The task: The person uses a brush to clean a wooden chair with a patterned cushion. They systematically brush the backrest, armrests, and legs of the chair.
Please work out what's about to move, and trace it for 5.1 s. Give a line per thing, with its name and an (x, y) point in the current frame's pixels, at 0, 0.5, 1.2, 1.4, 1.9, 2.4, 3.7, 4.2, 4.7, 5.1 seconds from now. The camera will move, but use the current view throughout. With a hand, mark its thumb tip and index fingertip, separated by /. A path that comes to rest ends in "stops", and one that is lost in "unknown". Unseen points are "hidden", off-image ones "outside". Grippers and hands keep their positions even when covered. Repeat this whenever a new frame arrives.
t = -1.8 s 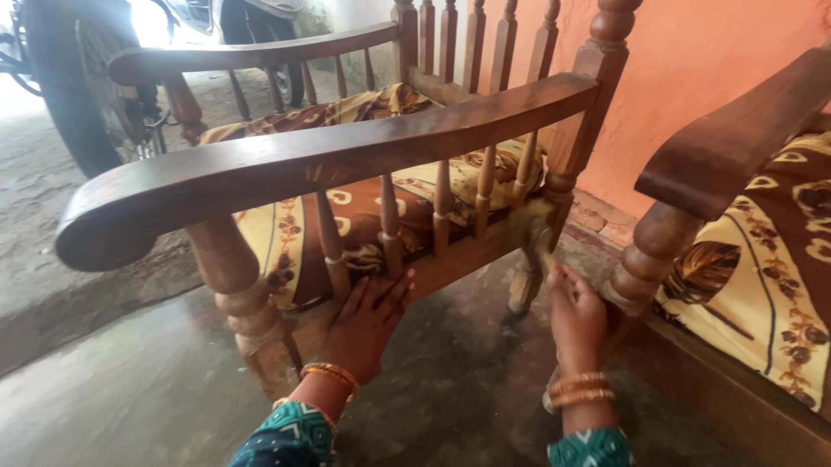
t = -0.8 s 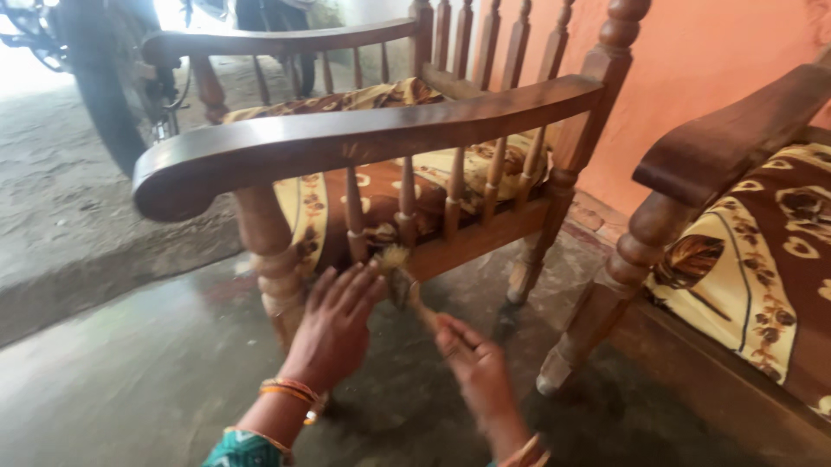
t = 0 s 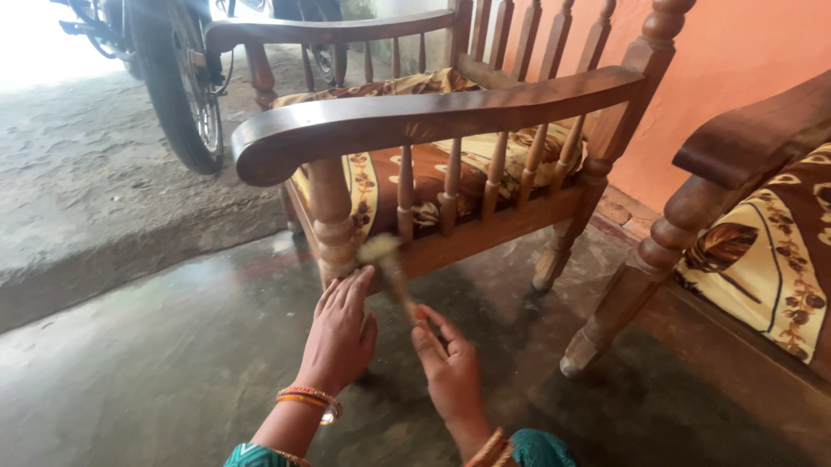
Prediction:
wooden-handled paint brush: (393, 275) (476, 259) (446, 265) (416, 272) (463, 280) (388, 306) (376, 276) (349, 330) (347, 259) (317, 300)
left hand: (372, 315)/(368, 266) (344, 322)/(329, 274) (342, 334)/(322, 284) (347, 336)/(324, 282) (368, 344)/(344, 289) (373, 345)/(351, 293) (353, 346)/(322, 294) (354, 356)/(317, 306) (342, 355)/(310, 295) (335, 368)/(297, 298)
right hand: (416, 330)/(418, 310) (489, 298)/(493, 284) (468, 301)/(470, 282) (429, 318)/(437, 294) (479, 313)/(481, 300) (422, 352)/(419, 331) (404, 328)/(411, 303) (378, 383)/(377, 340) (371, 323)/(377, 283) (350, 357)/(354, 321)

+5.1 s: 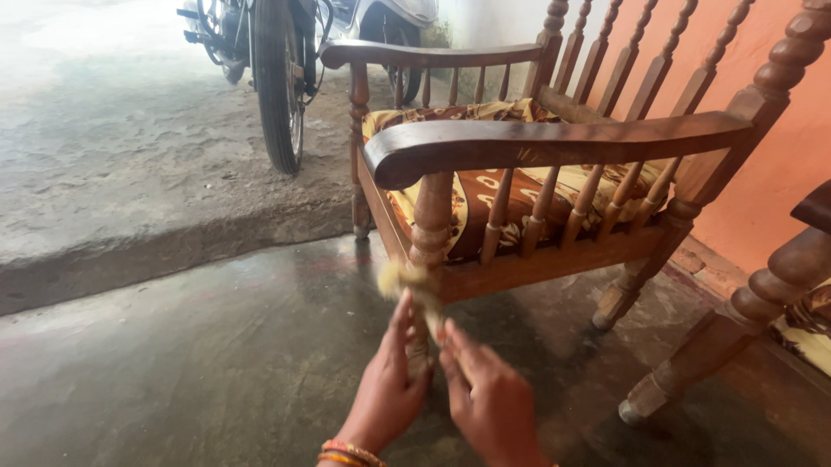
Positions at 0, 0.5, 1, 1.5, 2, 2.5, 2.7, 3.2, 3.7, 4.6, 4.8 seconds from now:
wooden-handled paint brush: (419, 298) (439, 310) (432, 285) (422, 356) (436, 311) (424, 344) (425, 349) (419, 374) (389, 385) (453, 394) (440, 380)
left hand: (425, 365)/(401, 294) (432, 375)/(447, 374) (434, 332)/(447, 352) (427, 374)/(437, 401) (438, 357)/(437, 380) (424, 371)/(437, 393) (423, 386)/(437, 403) (423, 409)/(435, 415) (392, 428)/(389, 417) (379, 441)/(373, 425) (375, 423)/(365, 402)
right hand: (446, 356)/(450, 322) (450, 376)/(429, 392) (453, 345)/(438, 383) (439, 384)/(438, 424) (451, 371)/(441, 411) (440, 383)/(435, 424) (438, 398)/(430, 436) (434, 418)/(421, 426) (420, 415)/(413, 434) (466, 426)/(459, 437) (449, 413)/(444, 414)

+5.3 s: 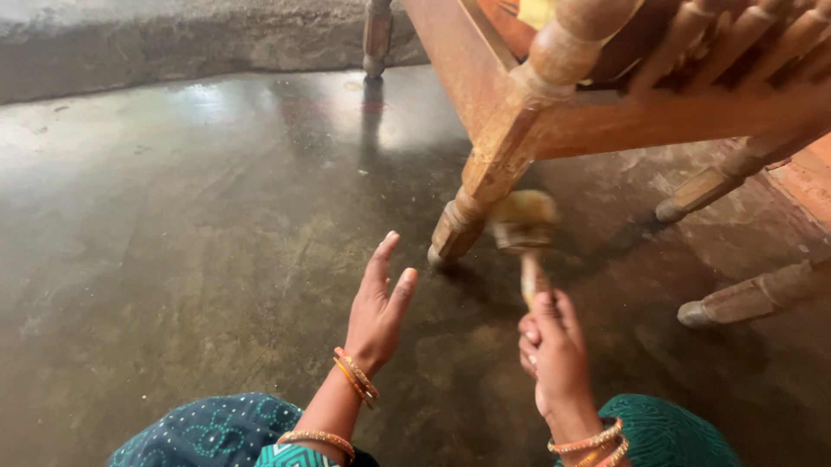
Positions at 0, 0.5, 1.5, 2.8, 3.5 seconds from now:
wooden-handled paint brush: (527, 245) (469, 256) (481, 265) (482, 280) (483, 263)
right hand: (542, 296)/(529, 290) (487, 315)/(479, 300) (492, 313)/(486, 305) (498, 319)/(493, 317) (492, 316)/(489, 305)

